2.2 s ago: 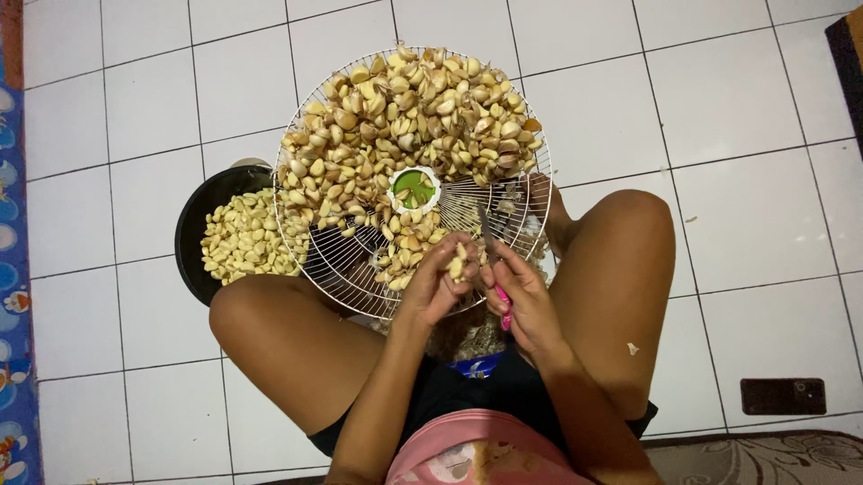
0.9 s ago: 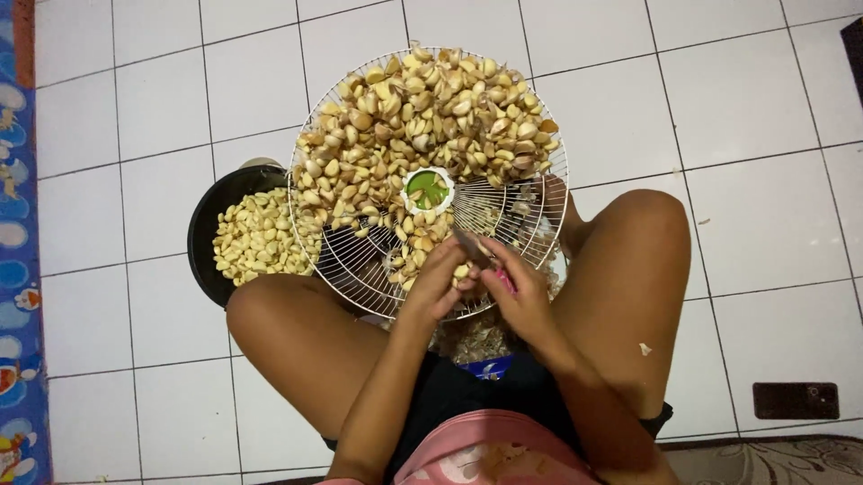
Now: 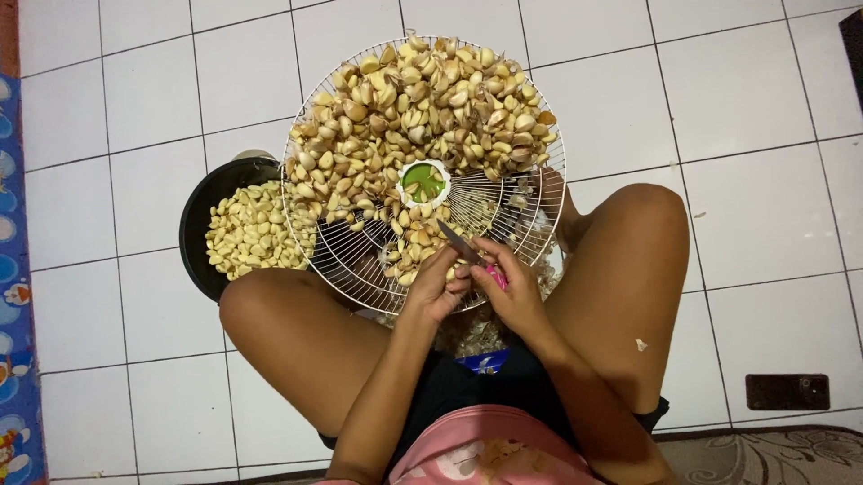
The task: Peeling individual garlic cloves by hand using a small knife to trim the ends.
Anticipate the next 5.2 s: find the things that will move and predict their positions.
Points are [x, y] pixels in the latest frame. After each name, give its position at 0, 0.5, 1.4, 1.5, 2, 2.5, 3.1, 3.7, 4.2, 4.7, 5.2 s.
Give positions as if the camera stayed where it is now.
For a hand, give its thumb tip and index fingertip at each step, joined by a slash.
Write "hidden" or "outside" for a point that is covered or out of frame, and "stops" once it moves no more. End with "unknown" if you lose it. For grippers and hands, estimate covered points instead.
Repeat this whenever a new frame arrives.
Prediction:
pink-handled knife: [480, 261] [487, 256] [501, 267] [495, 262] [482, 251] [510, 265] [481, 332] [496, 266] [500, 265] [502, 267] [511, 264]
handful of garlic cloves: [454, 272] [465, 274] [458, 255] [457, 256] [458, 262] [453, 266] [283, 254] [438, 286] [434, 276] [434, 279] [447, 290]
left hand: [462, 245]/[463, 248] [471, 250]/[468, 253] [465, 242]/[467, 236] [464, 242]/[465, 238] [468, 244]/[471, 244] [453, 239]/[468, 230] [263, 227]/[278, 230] [439, 252]/[447, 267] [455, 262]/[456, 267] [457, 265]/[459, 264] [463, 272]/[465, 275]
right hand: [474, 271]/[476, 242] [479, 264]/[485, 245] [502, 247]/[496, 234] [496, 251]/[489, 236] [478, 260]/[479, 241] [511, 251]/[501, 232] [455, 358]/[454, 351] [486, 277]/[469, 257] [478, 273]/[474, 267] [470, 277]/[473, 265] [479, 270]/[477, 261]

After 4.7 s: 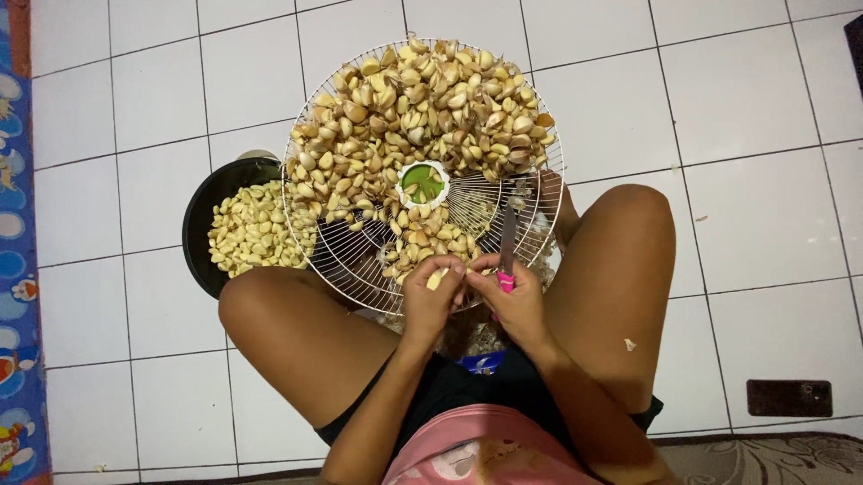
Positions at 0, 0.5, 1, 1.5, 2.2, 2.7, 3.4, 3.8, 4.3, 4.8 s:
pink-handled knife: [506, 268] [515, 265] [534, 261] [514, 264] [474, 318] [467, 301] [472, 286] [458, 284] [559, 230] [550, 259]
handful of garlic cloves: [437, 279] [450, 291] [453, 291] [451, 280] hidden hidden hidden hidden hidden hidden
left hand: [461, 266]/[463, 265] [466, 272]/[468, 276] [458, 262]/[463, 264] [472, 270]/[473, 261] [207, 202]/[204, 199] [394, 255]/[399, 242] [477, 286]/[476, 280] [455, 287]/[454, 284] [472, 345]/[484, 348] [474, 314]/[472, 316]
right hand: [474, 278]/[477, 266] [482, 271]/[481, 262] [509, 258]/[499, 250] [483, 276]/[481, 254] [454, 321]/[438, 287] [471, 288]/[458, 262] [489, 273]/[500, 236] [463, 308]/[467, 287] [527, 241]/[537, 222] [518, 257]/[508, 242]

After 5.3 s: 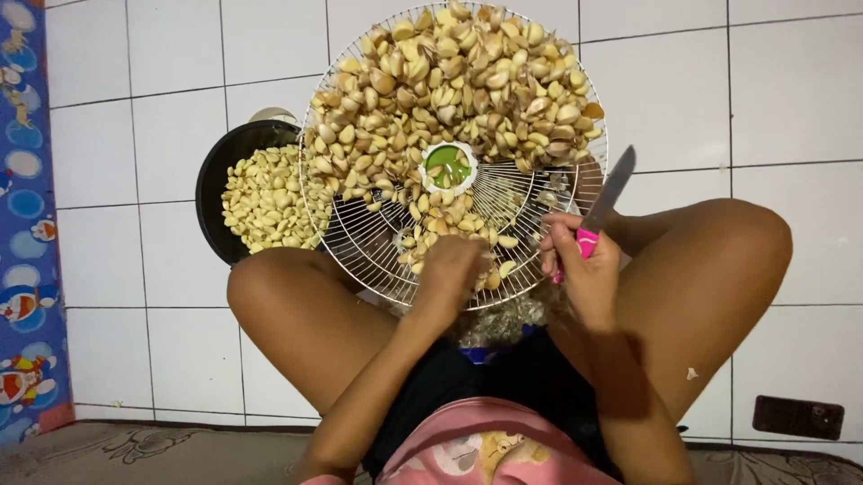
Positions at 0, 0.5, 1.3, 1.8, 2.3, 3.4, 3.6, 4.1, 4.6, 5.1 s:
pink-handled knife: [591, 226] [571, 227] [570, 223] [571, 223] [562, 235] [486, 286] [485, 284] [501, 284] [502, 282] [504, 362]
left hand: [486, 266]/[489, 260] [504, 339]/[506, 323] [496, 253]/[510, 244] [504, 236]/[510, 229] [488, 246]/[490, 242] [475, 283]/[464, 267] [478, 283]/[467, 269] [475, 273]/[464, 262] [471, 270]/[472, 251] [465, 272]/[464, 260]
right hand: [557, 224]/[547, 216] [542, 226]/[530, 220] [550, 225]/[541, 210] [555, 224]/[544, 209] [550, 225]/[540, 207] [493, 293]/[480, 265] [493, 289]/[482, 268] [505, 273]/[491, 257] [509, 270]/[489, 262] [474, 384]/[473, 382]

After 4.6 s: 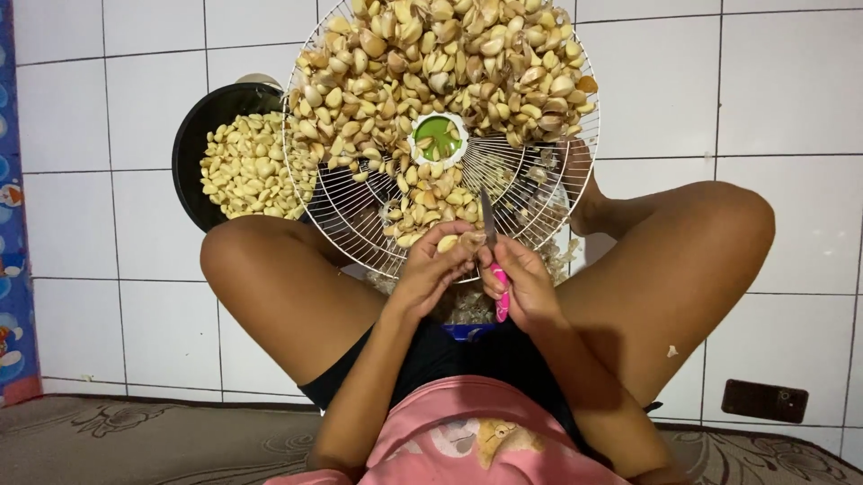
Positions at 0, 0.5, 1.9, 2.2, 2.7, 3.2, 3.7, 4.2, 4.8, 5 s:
pink-handled knife: [495, 256] [496, 334] [512, 293] [529, 242] [530, 248] [549, 238] [546, 238] [507, 252] [513, 256] [518, 266]
handful of garlic cloves: [457, 242] hidden hidden [433, 237] [449, 222] [465, 206] [466, 224] [468, 242] stops
left hand: [465, 243]/[466, 225] [458, 246]/[458, 234] [460, 257]/[466, 250] [435, 220]/[447, 209] [471, 231]/[472, 226] [473, 208]/[483, 191] [487, 233]/[486, 231] [485, 239]/[487, 227] [492, 251]/[489, 224] [491, 240]/[484, 223]
right hand: [503, 244]/[483, 236] [465, 354]/[464, 353] [479, 303]/[468, 288] [529, 241]/[511, 259] [524, 236]/[502, 233] [552, 226]/[527, 216] [557, 224]/[551, 199] [506, 254]/[502, 222] [510, 252]/[502, 232] [518, 244]/[510, 226]

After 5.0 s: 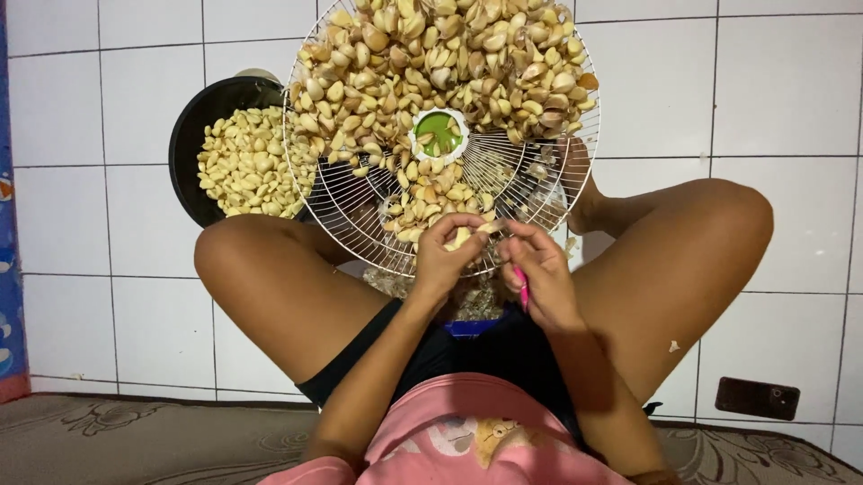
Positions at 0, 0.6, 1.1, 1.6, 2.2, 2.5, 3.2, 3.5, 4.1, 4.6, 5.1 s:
pink-handled knife: [515, 261] [508, 264] [500, 258] [492, 276] hidden hidden [525, 243] [525, 247] [489, 311] [486, 309] [505, 250]
handful of garlic cloves: [467, 236] [463, 235] [474, 242] [364, 193] hidden hidden hidden hidden hidden hidden hidden
handful of garlic cloves: hidden hidden hidden hidden hidden hidden [508, 220] [503, 214] [486, 215] [472, 215] [476, 239]
left hand: [489, 235]/[481, 218] [477, 233]/[472, 219] [474, 219]/[480, 207] [352, 171]/[356, 165] [338, 147]/[337, 128] [488, 209]/[501, 198] [511, 224]/[505, 209] [494, 205]/[502, 203] [490, 225]/[491, 216] [475, 224]/[474, 199] [488, 238]/[487, 222]
right hand: [516, 239]/[508, 222] [505, 245]/[497, 220] [508, 243]/[492, 221] [502, 282]/[482, 257] [472, 332]/[437, 307] [513, 254]/[496, 224] [528, 235]/[523, 213] [534, 234]/[521, 213] [468, 328]/[456, 301] [463, 330]/[453, 260] [514, 251]/[508, 225]

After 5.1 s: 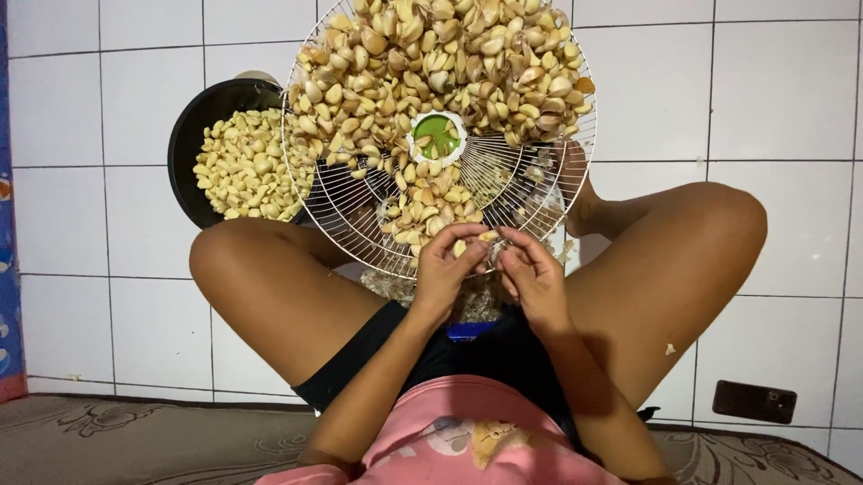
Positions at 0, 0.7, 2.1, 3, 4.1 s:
pink-handled knife: [502, 253] [523, 279] [499, 300] [514, 267] [497, 247]
handful of garlic cloves: [473, 242] [496, 257] hidden [491, 236] [471, 256]
left hand: [485, 242]/[485, 226] [491, 244]/[500, 234] [475, 220]/[476, 215] [489, 244]/[495, 220] [480, 249]/[483, 239]
right hand: [511, 254]/[505, 229] [530, 268]/[515, 253] [470, 313]/[473, 284] [514, 258]/[508, 233] [503, 264]/[504, 237]

